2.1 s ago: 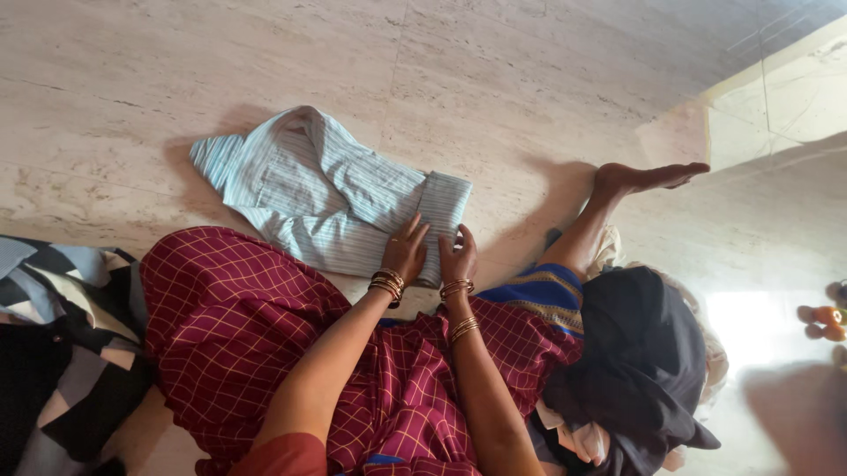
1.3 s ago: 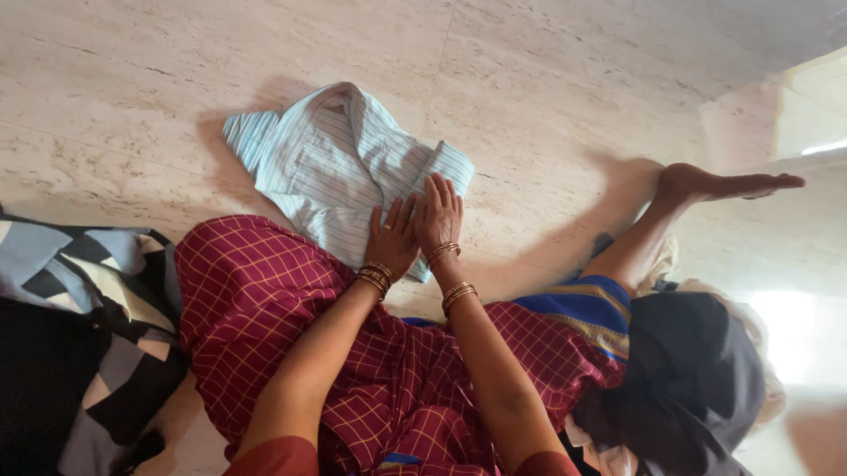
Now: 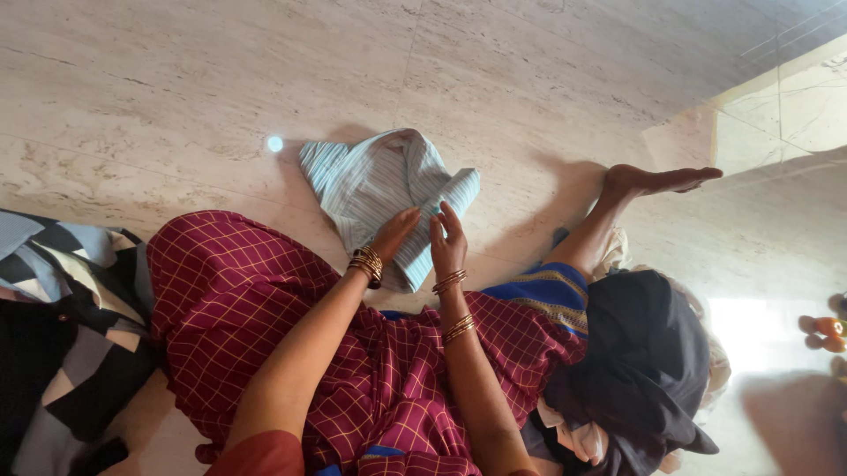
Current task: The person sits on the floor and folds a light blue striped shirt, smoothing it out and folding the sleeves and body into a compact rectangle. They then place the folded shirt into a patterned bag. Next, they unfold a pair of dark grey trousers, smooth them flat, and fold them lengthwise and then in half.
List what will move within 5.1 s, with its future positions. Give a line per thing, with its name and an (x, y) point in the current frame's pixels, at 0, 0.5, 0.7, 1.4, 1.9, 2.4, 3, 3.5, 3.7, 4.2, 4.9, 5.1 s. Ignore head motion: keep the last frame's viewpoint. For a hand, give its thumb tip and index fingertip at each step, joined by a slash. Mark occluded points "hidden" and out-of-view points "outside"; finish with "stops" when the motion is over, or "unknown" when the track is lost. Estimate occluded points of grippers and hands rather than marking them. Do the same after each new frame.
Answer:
light blue striped shirt: (390, 201) (386, 183) (378, 179) (390, 197) (402, 202) (422, 209) (414, 180) (415, 157) (413, 186) (419, 239) (421, 197) (415, 181)
left hand: (416, 216)/(417, 208) (402, 232)/(391, 206) (404, 229)/(393, 203) (327, 189)/(289, 171) (369, 241)/(361, 248) (399, 208)/(389, 199) (409, 162)/(405, 137) (374, 124)/(368, 98) (361, 164)/(354, 137) (371, 233)/(356, 200) (416, 193)/(409, 166) (410, 182)/(399, 154)
right hand: (434, 217)/(445, 202) (416, 181)/(425, 165) (408, 179)/(415, 159) (426, 204)/(467, 198) (415, 215)/(410, 187) (432, 239)/(415, 236) (421, 160)/(430, 141) (454, 122)/(467, 105) (461, 165)/(476, 146) (457, 230)/(472, 213) (426, 188)/(437, 169) (421, 174)/(432, 156)

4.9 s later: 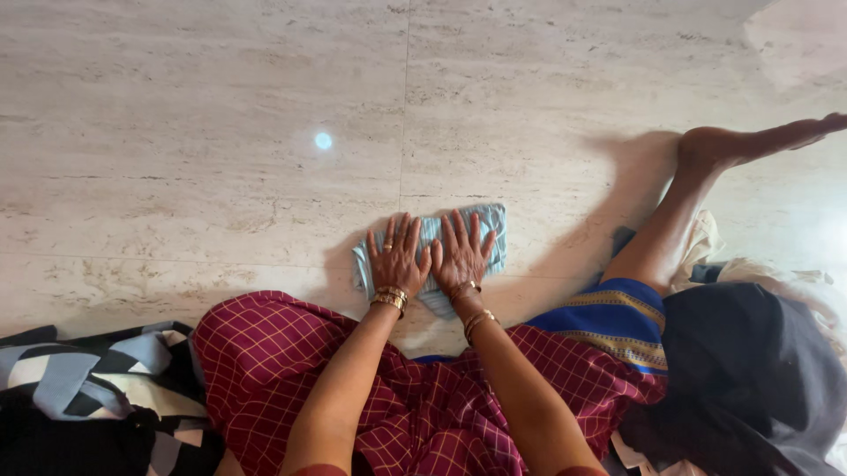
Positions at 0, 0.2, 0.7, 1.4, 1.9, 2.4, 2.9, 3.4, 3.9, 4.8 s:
light blue striped shirt: (431, 251) (424, 231) (431, 293) outside outside outside outside stops
dark grey checked trousers: (744, 383) (744, 383) (744, 383) (744, 383) (744, 383) (744, 383) (744, 383) (744, 383) (661, 389) (326, 235)
left hand: (426, 245)/(415, 216) (420, 232)/(405, 203) (428, 284)/(393, 261) outside (34, 471)/(8, 469) (58, 445)/(39, 439) (52, 439)/(17, 438) (490, 423)/(505, 404) outside (356, 337)/(362, 340)
right hand: (435, 241)/(446, 215) (429, 224)/(440, 200) (455, 261)/(504, 243) outside/(94, 418) outside (113, 464)/(86, 423) (171, 463)/(132, 443) (503, 442)/(530, 419) outside (464, 318)/(498, 285)

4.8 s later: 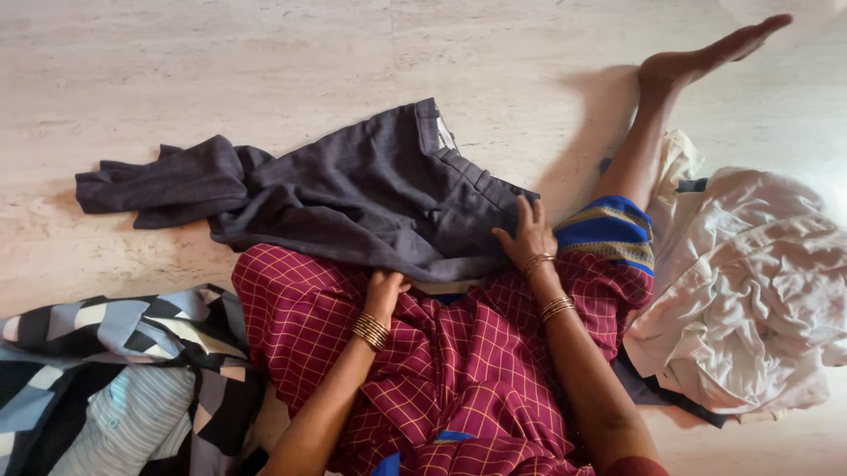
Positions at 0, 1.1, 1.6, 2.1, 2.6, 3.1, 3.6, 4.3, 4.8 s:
dark grey checked trousers: (351, 196) (653, 207) (338, 112) (329, 150) (330, 137) (339, 144) (345, 144) (353, 149) (345, 148)
left hand: (397, 261)/(403, 267) (693, 411)/(735, 354) (66, 258)/(23, 252) (318, 204)/(299, 184) (355, 223)/(333, 199) (356, 229)/(336, 202) (355, 227)/(332, 199) (376, 240)/(360, 216) (241, 228)/(213, 214)
right hand: (494, 231)/(521, 195) (422, 204)/(420, 179) (271, 28)/outside (526, 208)/(555, 188) (611, 176)/(615, 165) (555, 186)/(568, 163) (624, 210)/(636, 206) (535, 178)/(525, 165) (539, 176)/(534, 167)

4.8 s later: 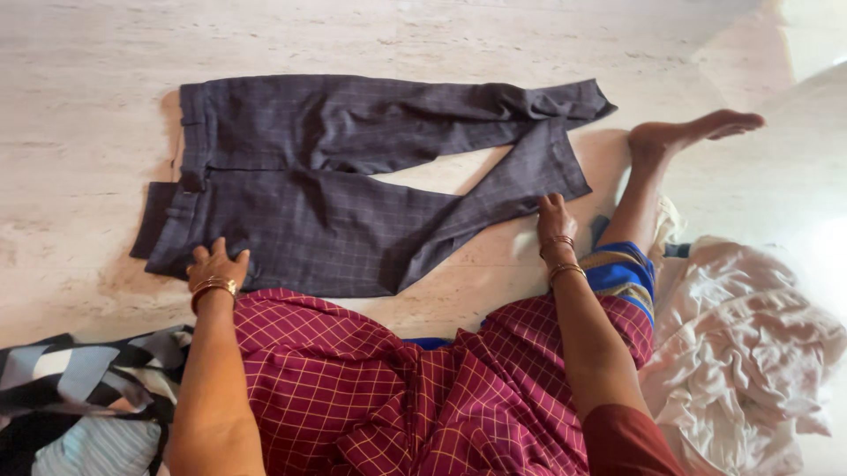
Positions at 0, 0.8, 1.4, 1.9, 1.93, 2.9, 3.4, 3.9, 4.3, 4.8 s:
left hand: (248, 253)/(219, 239) (321, 215)/(294, 195) (282, 208)/(252, 192) (422, 175)/(412, 153) (421, 176)/(411, 154) (412, 178)/(406, 154) (413, 179)/(408, 157) (410, 183)/(407, 159) (406, 182)/(402, 157) (340, 190)/(327, 165)
right hand: (543, 209)/(538, 201) (508, 220)/(533, 202) (511, 208)/(526, 191) (520, 173)/(521, 159) (522, 168)/(522, 154) (591, 110)/(588, 111) (616, 175)/(613, 177) (599, 219)/(601, 222) (597, 208)/(598, 209) (597, 208)/(598, 212)

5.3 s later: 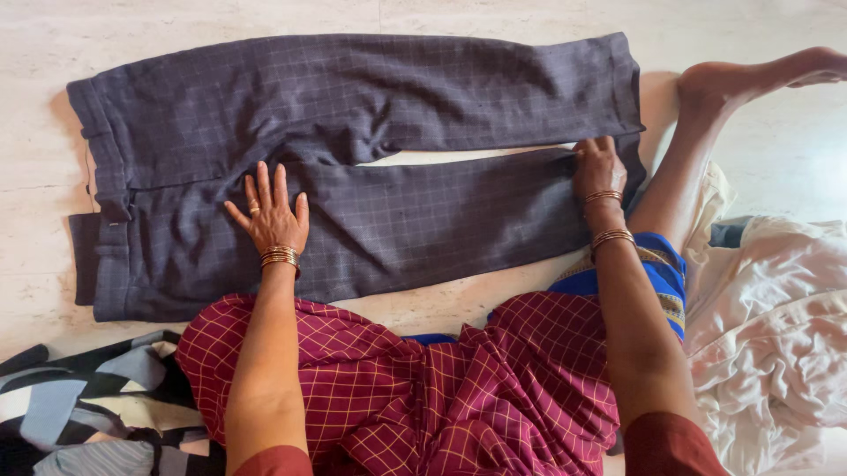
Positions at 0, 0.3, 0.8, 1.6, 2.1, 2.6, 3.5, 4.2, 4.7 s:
dark grey checked trousers: (347, 169) (353, 165) (367, 166) (375, 167) (343, 173) (316, 169) (362, 160) (341, 165) (318, 176)
left hand: (304, 197)/(278, 167) (305, 193)/(278, 162) (311, 194)/(284, 166) (304, 200)/(276, 172) (229, 199)/(208, 172) (247, 152)/(221, 124) (381, 155)/(364, 125) (342, 171)/(319, 139) (249, 209)/(214, 188)
right hand: (582, 152)/(580, 149) (577, 144)/(581, 128) (589, 117)/(592, 105) (578, 61)/(613, 32) (375, 171)/(395, 131) (374, 171)/(393, 128) (495, 181)/(520, 148) (463, 190)/(485, 155) (419, 208)/(439, 176)

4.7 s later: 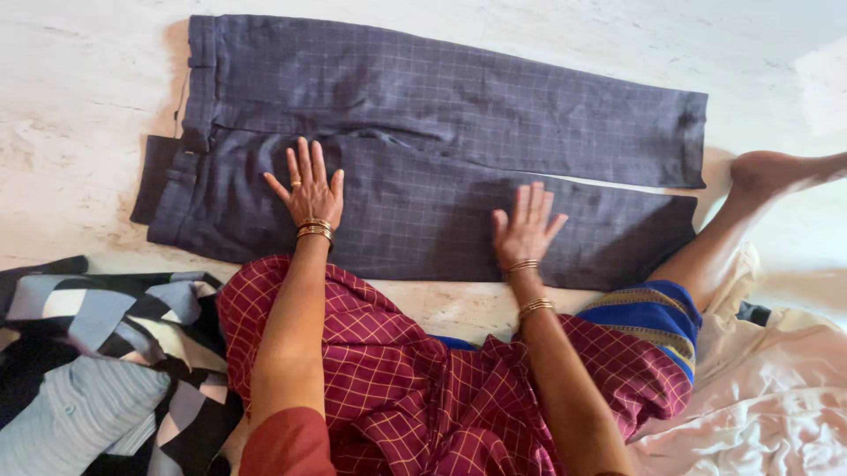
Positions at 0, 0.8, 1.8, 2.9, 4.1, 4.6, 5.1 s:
dark grey checked trousers: (413, 156) (397, 163) (381, 140) (420, 157) (417, 159) (407, 157) (411, 163)
left hand: (339, 170)/(312, 142) (302, 139)/(284, 109) (318, 72)/(291, 44) (372, 69)/(347, 39) (313, 65)/(282, 37) (305, 61)/(272, 29) (378, 83)/(361, 52)
right hand: (498, 210)/(525, 184) (458, 231)/(481, 202) (365, 142)/(384, 107) (496, 109)/(532, 87) (549, 110)/(586, 95) (367, 92)/(395, 57) (421, 100)/(451, 68)

